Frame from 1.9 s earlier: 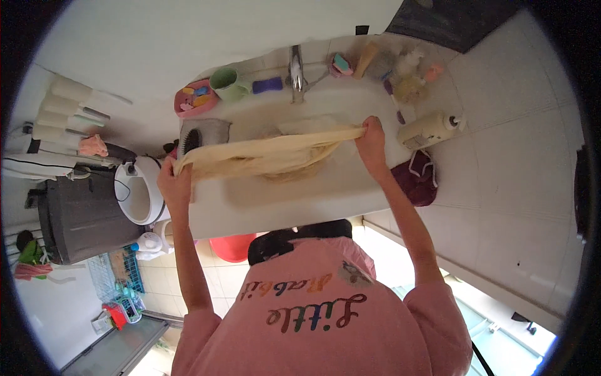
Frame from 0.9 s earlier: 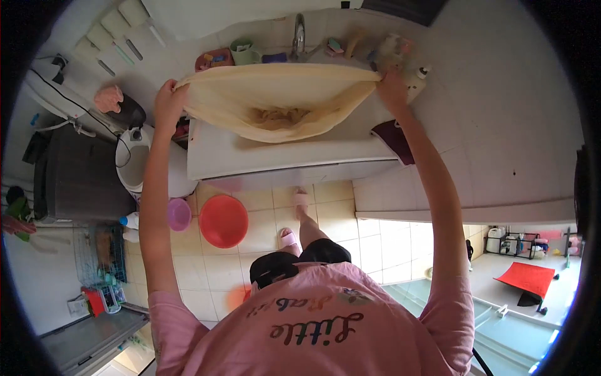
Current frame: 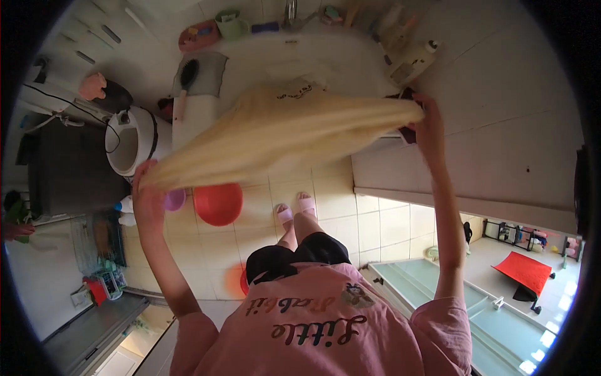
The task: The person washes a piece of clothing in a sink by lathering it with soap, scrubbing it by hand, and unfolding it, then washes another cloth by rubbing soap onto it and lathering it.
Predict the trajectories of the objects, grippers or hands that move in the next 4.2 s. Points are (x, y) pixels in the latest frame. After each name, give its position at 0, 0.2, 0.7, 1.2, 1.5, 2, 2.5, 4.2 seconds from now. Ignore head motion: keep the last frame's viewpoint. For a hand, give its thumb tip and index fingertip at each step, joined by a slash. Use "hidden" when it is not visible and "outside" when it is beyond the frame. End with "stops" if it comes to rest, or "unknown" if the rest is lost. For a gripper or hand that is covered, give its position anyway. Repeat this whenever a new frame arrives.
pale yellow T-shirt: (282, 133) (292, 153) (287, 161) (289, 163) (298, 153) (297, 153) (296, 151) (275, 122)
purple soap bar: (266, 27) (266, 27) hidden hidden hidden hidden hidden (274, 51)
left hand: (152, 179)/(151, 157) (178, 229)/(174, 209) (199, 233)/(203, 225) (275, 221)/(268, 207) (284, 193)/(278, 179) (309, 197)/(297, 177) (307, 191)/(294, 168) (267, 146)/(268, 139)
right hand: (421, 114)/(419, 99) (404, 172)/(403, 163) (374, 212)/(375, 195) (366, 224)/(370, 208) (371, 226)/(376, 209) (369, 229)/(373, 211) (368, 222)/(369, 211) (288, 59)/(286, 52)

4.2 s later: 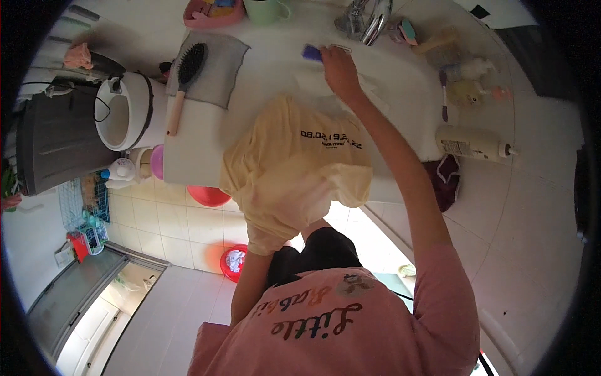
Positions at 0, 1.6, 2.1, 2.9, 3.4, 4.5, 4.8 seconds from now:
pale yellow T-shirt: (291, 169) (296, 192) (294, 192) (299, 190) (303, 190) (298, 182) (299, 184)
purple soap bar: (313, 54) (298, 246) (284, 255) (311, 225) (305, 241) (367, 187) (392, 179)
left hand: (276, 209)/(277, 183) (300, 236)/(301, 226) (296, 235)/(292, 225) (295, 235)/(295, 220) (308, 237)/(308, 223) (299, 235)/(295, 214) (293, 236)/(281, 209)
right hand: (327, 63)/(327, 53) (295, 226)/(301, 207) (282, 235)/(288, 216) (299, 218)/(309, 198) (299, 232)/(304, 210) (357, 182)/(380, 170) (383, 178)/(404, 173)

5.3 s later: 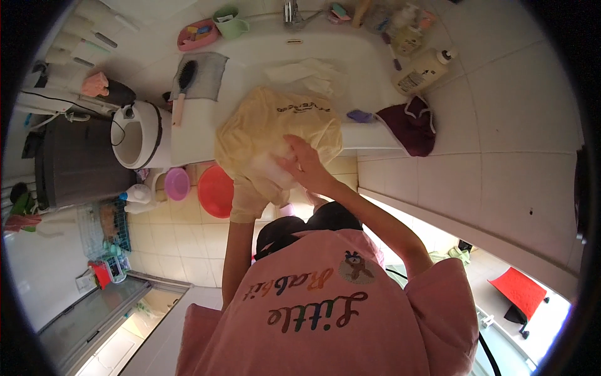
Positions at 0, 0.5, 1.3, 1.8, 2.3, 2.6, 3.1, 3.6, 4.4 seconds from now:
pale yellow T-shirt: (272, 136) (269, 138) (271, 135) (280, 133) (284, 125) (286, 120) (279, 127) (280, 128) (284, 130)
left hand: (282, 182)/(273, 159) (259, 168)/(254, 150) (233, 178)/(232, 172) (260, 125)/(266, 125) (261, 122)/(270, 118) (262, 116)/(271, 111) (262, 120)/(274, 118) (264, 118)/(274, 114) (270, 113)/(280, 110)
right hand: (287, 162)/(291, 140) (301, 139)/(298, 137) (298, 115)/(293, 114) (297, 108)/(302, 108) (264, 126)/(273, 125) (271, 134)/(276, 133) (275, 125)/(276, 116) (273, 127)/(277, 121) (282, 111)/(286, 113)

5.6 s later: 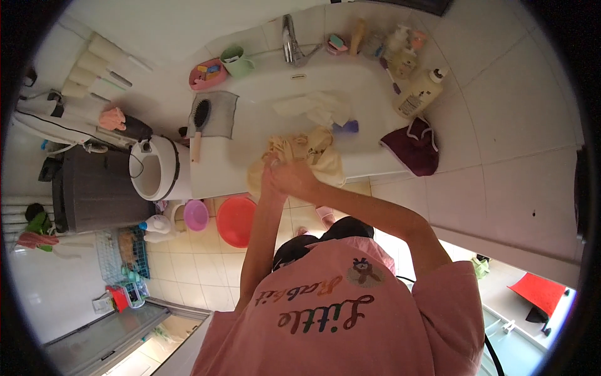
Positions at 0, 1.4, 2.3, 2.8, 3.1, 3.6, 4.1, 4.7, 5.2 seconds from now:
left hand: (267, 158)/(279, 150) (269, 154)/(277, 147) (265, 155)/(271, 142) (269, 150)/(278, 140) (266, 152)/(273, 141) (283, 154)/(289, 150) (271, 153)/(276, 151) (270, 154)/(283, 150) (275, 153)/(289, 149)
right hand: (278, 168)/(280, 159) (277, 165)/(280, 161) (271, 166)/(277, 164) (272, 160)/(283, 162) (276, 167)/(280, 167) (297, 136)/(291, 142) (299, 144)/(295, 149) (280, 157)/(290, 160) (280, 158)/(288, 159)

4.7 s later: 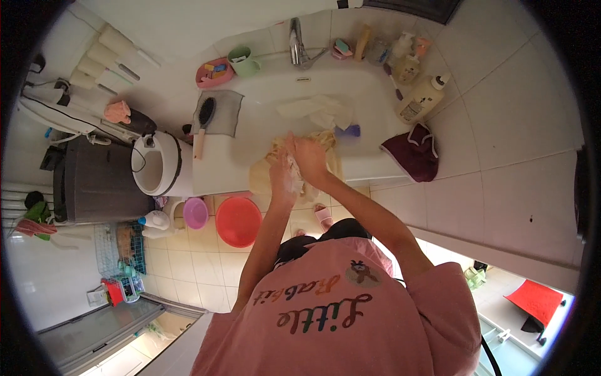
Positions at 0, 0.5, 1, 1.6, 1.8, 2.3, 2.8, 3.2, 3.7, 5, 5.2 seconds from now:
right hand: (283, 157)/(292, 161) (283, 158)/(290, 159) (276, 174)/(285, 175) (282, 165)/(289, 169) (285, 165)/(291, 170) (280, 163)/(288, 166) (273, 164)/(282, 163) (278, 171)/(284, 171) (277, 166)/(282, 169) (288, 169)/(294, 170) (285, 175)/(289, 176)

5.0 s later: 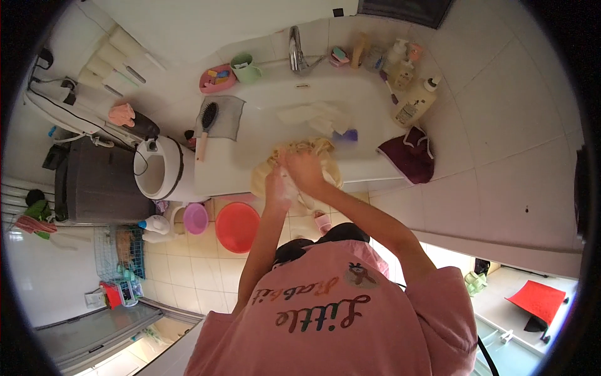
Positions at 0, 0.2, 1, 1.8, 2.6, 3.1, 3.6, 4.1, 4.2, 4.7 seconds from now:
left hand: (276, 160)/(288, 158) (271, 161)/(282, 158) (271, 167)/(282, 165) (274, 165)/(285, 163) (280, 170)/(283, 160) (264, 166)/(276, 160) (274, 169)/(281, 167) (271, 167)/(280, 163) (275, 163)/(285, 162) (270, 166)/(283, 162)
right hand: (285, 170)/(291, 171) (283, 176)/(287, 177) (279, 178)/(286, 178) (282, 170)/(287, 165) (278, 173)/(286, 176) (270, 176)/(277, 178) (291, 149)/(294, 159) (275, 179)/(281, 178) (282, 170)/(288, 170) (278, 181)/(281, 175)

